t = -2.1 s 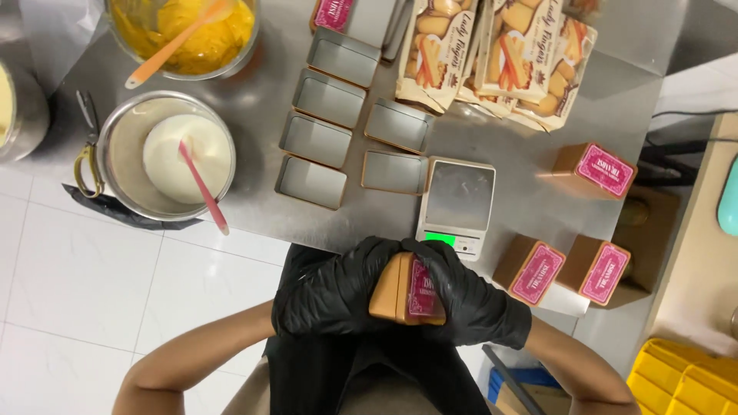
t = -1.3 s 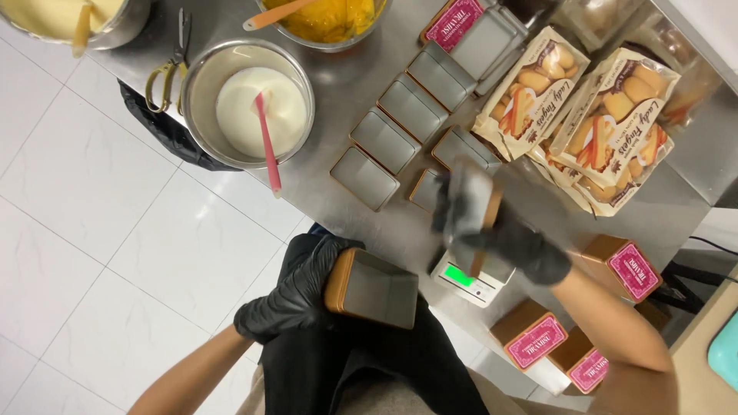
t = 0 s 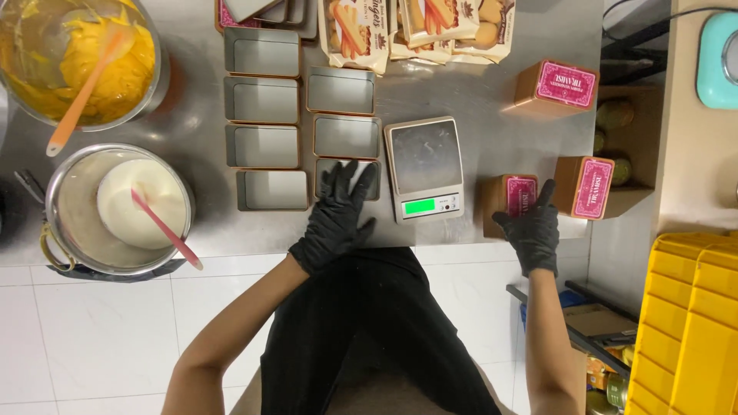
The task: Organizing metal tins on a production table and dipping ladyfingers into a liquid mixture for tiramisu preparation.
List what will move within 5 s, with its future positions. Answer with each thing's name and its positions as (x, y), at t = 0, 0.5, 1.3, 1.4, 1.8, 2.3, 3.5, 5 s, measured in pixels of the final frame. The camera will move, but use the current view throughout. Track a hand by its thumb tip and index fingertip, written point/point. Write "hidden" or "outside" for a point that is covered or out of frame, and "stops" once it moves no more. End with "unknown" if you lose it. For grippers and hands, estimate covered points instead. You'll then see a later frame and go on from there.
gold rectangular tin: (347, 180) (324, 182) stops
gold rectangular tin: (502, 205) (365, 287) (339, 249) (343, 248) (354, 227) (332, 209) (322, 205) (322, 205)
gold rectangular tin: (542, 89) (542, 89) (542, 89) (542, 89) (542, 89) (542, 89) (404, 262) (244, 227)
tin lid with pink label: (521, 196) (391, 285) (283, 5) hidden hidden hidden hidden hidden
tin lid with pink label: (566, 84) (566, 84) (566, 84) (566, 84) (566, 84) (566, 84) (429, 260) hidden
digital kitchen scale: (424, 169) (424, 169) (424, 169) (424, 169) (423, 181) (444, 172) (453, 178) (453, 178)
Lady Fingers bag: (354, 32) (354, 32) (354, 32) (354, 32) (354, 32) (354, 32) (354, 32) outside
left hand: (363, 214)/(366, 165) (364, 316)/(367, 226) (324, 283)/(309, 224) (331, 277)/(319, 223) (342, 252)/(347, 217) (365, 230)/(377, 200) (393, 289)/(387, 219) (334, 236)/(317, 205)
right hand: (490, 220)/(551, 181) (407, 324)/(393, 244) outside outside (385, 167)/(395, 121) (401, 166)/(422, 119) (424, 296)/(409, 217) (312, 23)/outside

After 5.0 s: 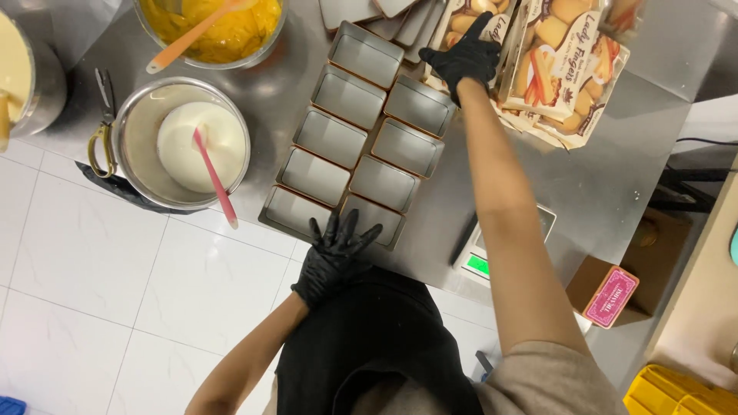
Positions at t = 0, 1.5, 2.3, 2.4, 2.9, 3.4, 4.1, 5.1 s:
gold rectangular tin: (384, 183) (384, 183) (384, 183) (384, 183) (384, 183) (384, 183) (377, 172) (378, 156)
gold rectangular tin: (375, 221) (356, 208) (363, 209) (363, 209) (363, 209) (363, 209) (368, 206) (368, 195)
gold rectangular tin: (592, 285) (592, 285) (449, 308) (422, 314) (360, 265) (357, 256) (364, 249) (361, 238)
tin lid with pink label: (611, 296) (611, 296) (468, 316) (442, 317) (442, 43) (433, 33) (462, 46) (462, 46)
Lady Fingers bag: (467, 40) (531, 67) stops
gold rectangular tin: (407, 146) (407, 146) (407, 146) (407, 146) (407, 146) (407, 146) (393, 133) (394, 117)
left hand: (374, 255)/(375, 222) (401, 236)/(415, 202) (451, 344)/(461, 262) (413, 342)/(421, 281) (347, 296)/(339, 242) (341, 281)/(336, 240) (355, 273)/(358, 218) (348, 269)/(359, 228)
right hand: (427, 54)/(489, 11) (626, 191)/(691, 175) (449, 344)/(469, 265) (436, 358)/(435, 273) (458, 51)/(454, 49) (447, 44)/(444, 33) (412, 144)/(438, 125) (446, 239)/(469, 214)

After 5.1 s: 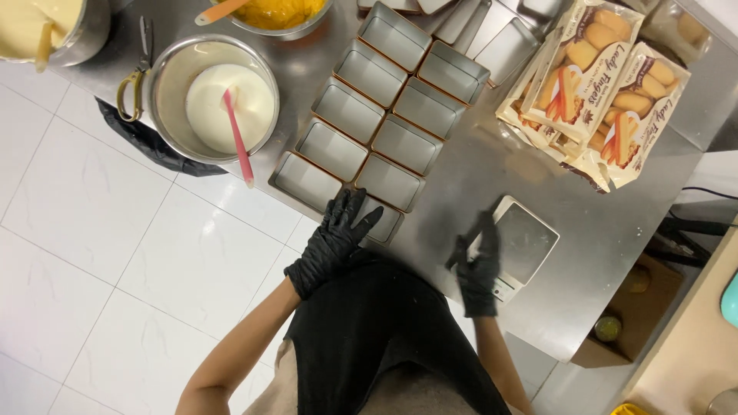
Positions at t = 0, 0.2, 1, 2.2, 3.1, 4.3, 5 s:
digital kitchen scale: (514, 247) (511, 246) (457, 222) (482, 255) stops
Lady Fingers bag: (637, 115) (637, 115) (642, 105) (510, 260) (552, 288) (518, 217) (437, 195)
clear plastic tray of ladyfingers: hidden hidden hidden hidden hidden (549, 274) (504, 235)
left hand: (359, 248)/(380, 208) (369, 250)/(381, 218) (426, 260)/(434, 247) (485, 220)/(488, 215) (565, 233)/(568, 222) (520, 167)/(515, 163) (404, 152)/(406, 139)
right hand: (462, 237)/(490, 215) (515, 239)/(550, 234) (581, 159)/(616, 137) (543, 299)/(560, 284) (570, 339)/(578, 327) (573, 290)/(574, 277) (535, 247)/(536, 229)

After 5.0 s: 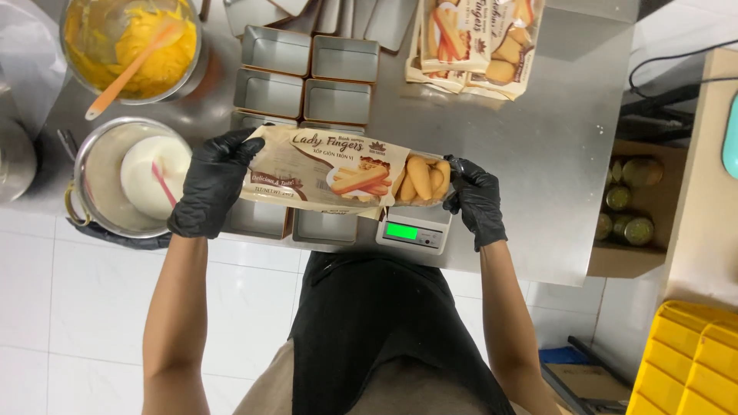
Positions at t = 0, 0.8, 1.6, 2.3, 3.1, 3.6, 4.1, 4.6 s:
Lady Fingers bag: (325, 171) (292, 208) (352, 228) (330, 277) (320, 279) (291, 284) (565, 97) (565, 54)
clear plastic tray of ladyfingers: (422, 181) (394, 190) (416, 203) (395, 212) (382, 215) (398, 210) (467, 226) (515, 224)
left hand: (261, 145)/(263, 134) (219, 204)/(219, 191) (311, 232)/(304, 204) (360, 239)/(357, 227) (331, 253)/(340, 245) (323, 248)/(312, 251) (564, 85)/(551, 75) (557, 96)/(539, 45)
right hand: (454, 180)/(447, 163) (431, 180)/(419, 164) (417, 235)/(401, 167) (405, 227)/(368, 187) (393, 232)/(367, 191) (428, 219)/(397, 179) (469, 260)/(495, 211) (503, 258)/(549, 220)

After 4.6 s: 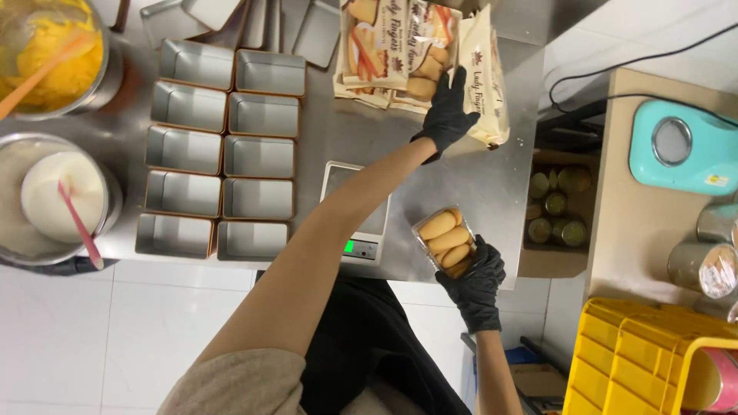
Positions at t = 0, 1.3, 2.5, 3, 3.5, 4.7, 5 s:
Lady Fingers bag: (482, 78) (417, 117) stops
clear plastic tray of ladyfingers: (447, 242) (47, 330) outside outside outside (1, 311) (6, 313)
ladyfinger biscuit: hidden (15, 305) (46, 205) stops
left hand: (479, 117)/(458, 70) outside/(30, 340) outside outside outside outside outside
right hand: (437, 276)/(477, 237) (35, 309)/(3, 280) outside outside (35, 241)/outside (83, 221)/(52, 190) (136, 226)/(125, 216)

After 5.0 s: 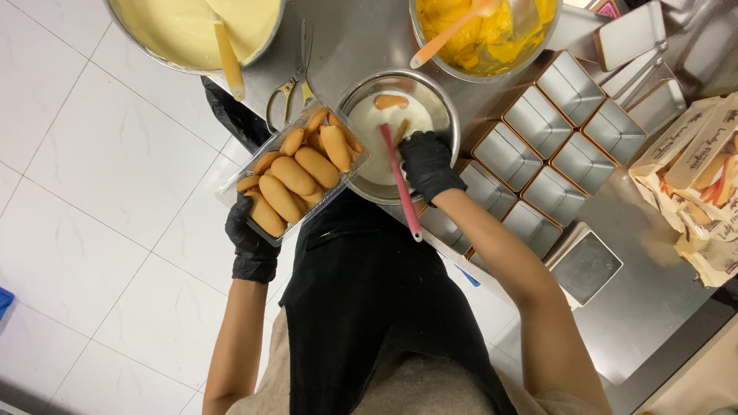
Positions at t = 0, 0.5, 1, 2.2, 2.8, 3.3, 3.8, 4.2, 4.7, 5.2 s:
clear plastic tray of ladyfingers: (294, 173) (295, 172) (291, 171) (294, 164) (293, 161) (295, 163) (301, 152) (305, 152) (298, 151) (289, 156)
ladyfinger biscuit: (391, 101) (388, 106) (400, 120) (396, 113) (399, 114) (434, 116) (446, 223) hidden hidden hidden
ladyfinger biscuits: (400, 133) (407, 159) (407, 159) (407, 159) (407, 159) (407, 159) (407, 159) (407, 159) (407, 159) (390, 159)
left hand: (245, 200)/(258, 179) (243, 199)/(258, 178) (240, 199)/(255, 176) (242, 192)/(260, 169) (239, 190)/(262, 166) (241, 186)/(263, 160) (244, 174)/(270, 150) (246, 173)/(271, 149) (239, 175)/(266, 149) (234, 186)/(257, 161)
right hand: (408, 166)/(404, 150) (398, 128)/(384, 108) (404, 128)/(398, 117) (403, 122)/(393, 115) (411, 121)/(416, 102) (448, 124)/(454, 108) (448, 226)/(454, 218) (435, 221)/(437, 211) (441, 233)/(431, 207) (388, 180)/(387, 178)

